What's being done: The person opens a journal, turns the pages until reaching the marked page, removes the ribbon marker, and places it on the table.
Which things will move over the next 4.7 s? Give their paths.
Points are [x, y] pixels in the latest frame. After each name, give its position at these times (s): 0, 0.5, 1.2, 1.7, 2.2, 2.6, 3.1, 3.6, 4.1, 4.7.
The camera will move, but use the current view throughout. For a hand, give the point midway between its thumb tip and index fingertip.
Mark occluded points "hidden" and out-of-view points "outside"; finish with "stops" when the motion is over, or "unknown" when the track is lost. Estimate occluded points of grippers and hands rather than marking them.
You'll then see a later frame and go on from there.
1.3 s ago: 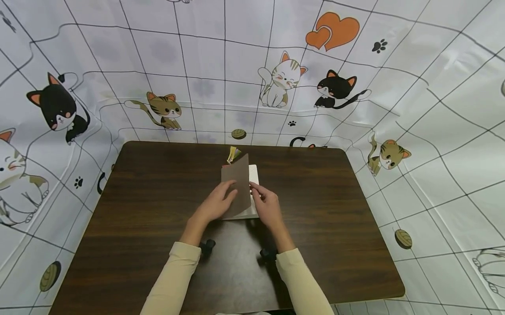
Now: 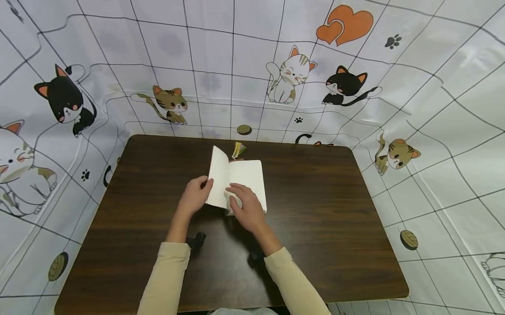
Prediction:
left hand: [208, 185] [198, 186] [196, 187] [195, 188] [196, 188] [197, 188] [199, 187] [200, 182] [201, 189] [200, 189]
right hand: [226, 192] [237, 201] [242, 207] [244, 207] [249, 199] [249, 184] [221, 192] [213, 201] [221, 196] [233, 207]

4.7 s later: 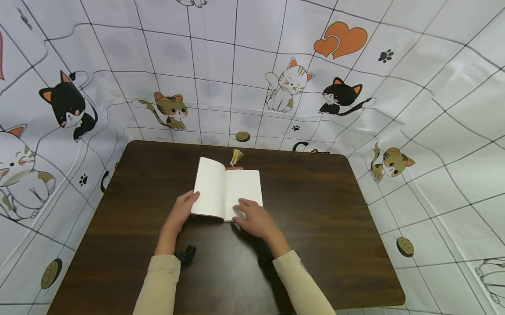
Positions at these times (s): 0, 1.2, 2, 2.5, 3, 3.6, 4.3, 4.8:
right hand: [231, 212] [237, 212] [244, 199] [241, 190] [223, 197] [209, 213] [216, 212] [229, 211]

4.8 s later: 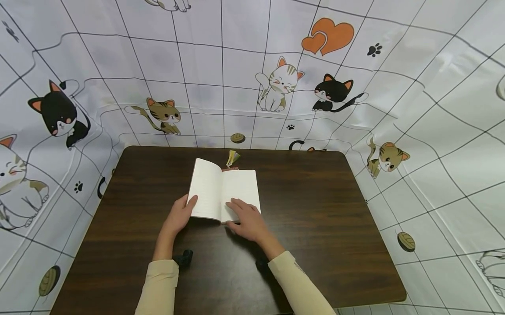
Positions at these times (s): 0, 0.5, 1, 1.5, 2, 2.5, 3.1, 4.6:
right hand: [224, 212] [230, 215] [231, 214] [233, 216] [237, 214] [240, 197] [229, 197] [213, 205]

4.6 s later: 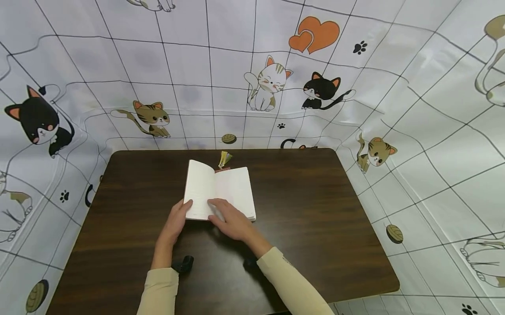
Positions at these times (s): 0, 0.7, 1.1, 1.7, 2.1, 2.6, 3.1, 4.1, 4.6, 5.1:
right hand: [206, 207] [224, 213] [225, 214] [225, 213] [229, 213] [233, 200] [224, 188] [199, 210] [196, 214] [216, 205]

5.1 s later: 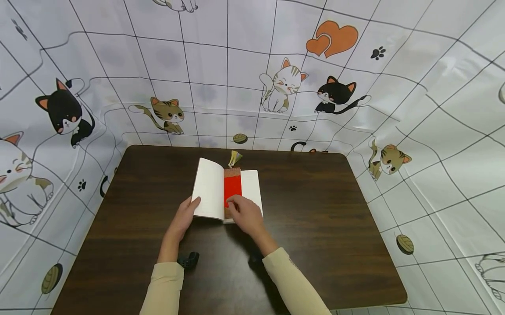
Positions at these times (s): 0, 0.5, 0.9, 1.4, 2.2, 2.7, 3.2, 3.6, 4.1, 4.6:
red ribbon bookmark with purple tassel: [233, 190] [232, 193] [232, 193] [237, 190] [268, 183] [271, 187] stops
right hand: [226, 203] [239, 195] [239, 196] [243, 197] [273, 189] [277, 191] [275, 190] [245, 193] [229, 209] [232, 212]

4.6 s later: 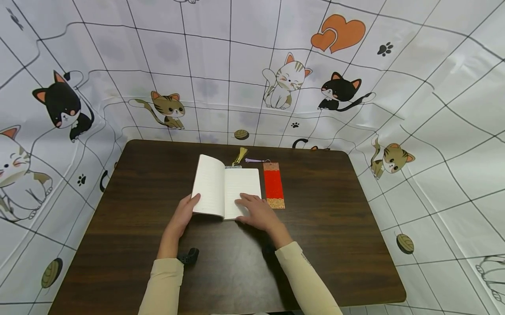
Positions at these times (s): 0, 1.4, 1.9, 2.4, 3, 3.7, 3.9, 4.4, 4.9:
right hand: [233, 209] [244, 199] [230, 198] [210, 212] [213, 207] [226, 212] [228, 213] [230, 214] [234, 214]

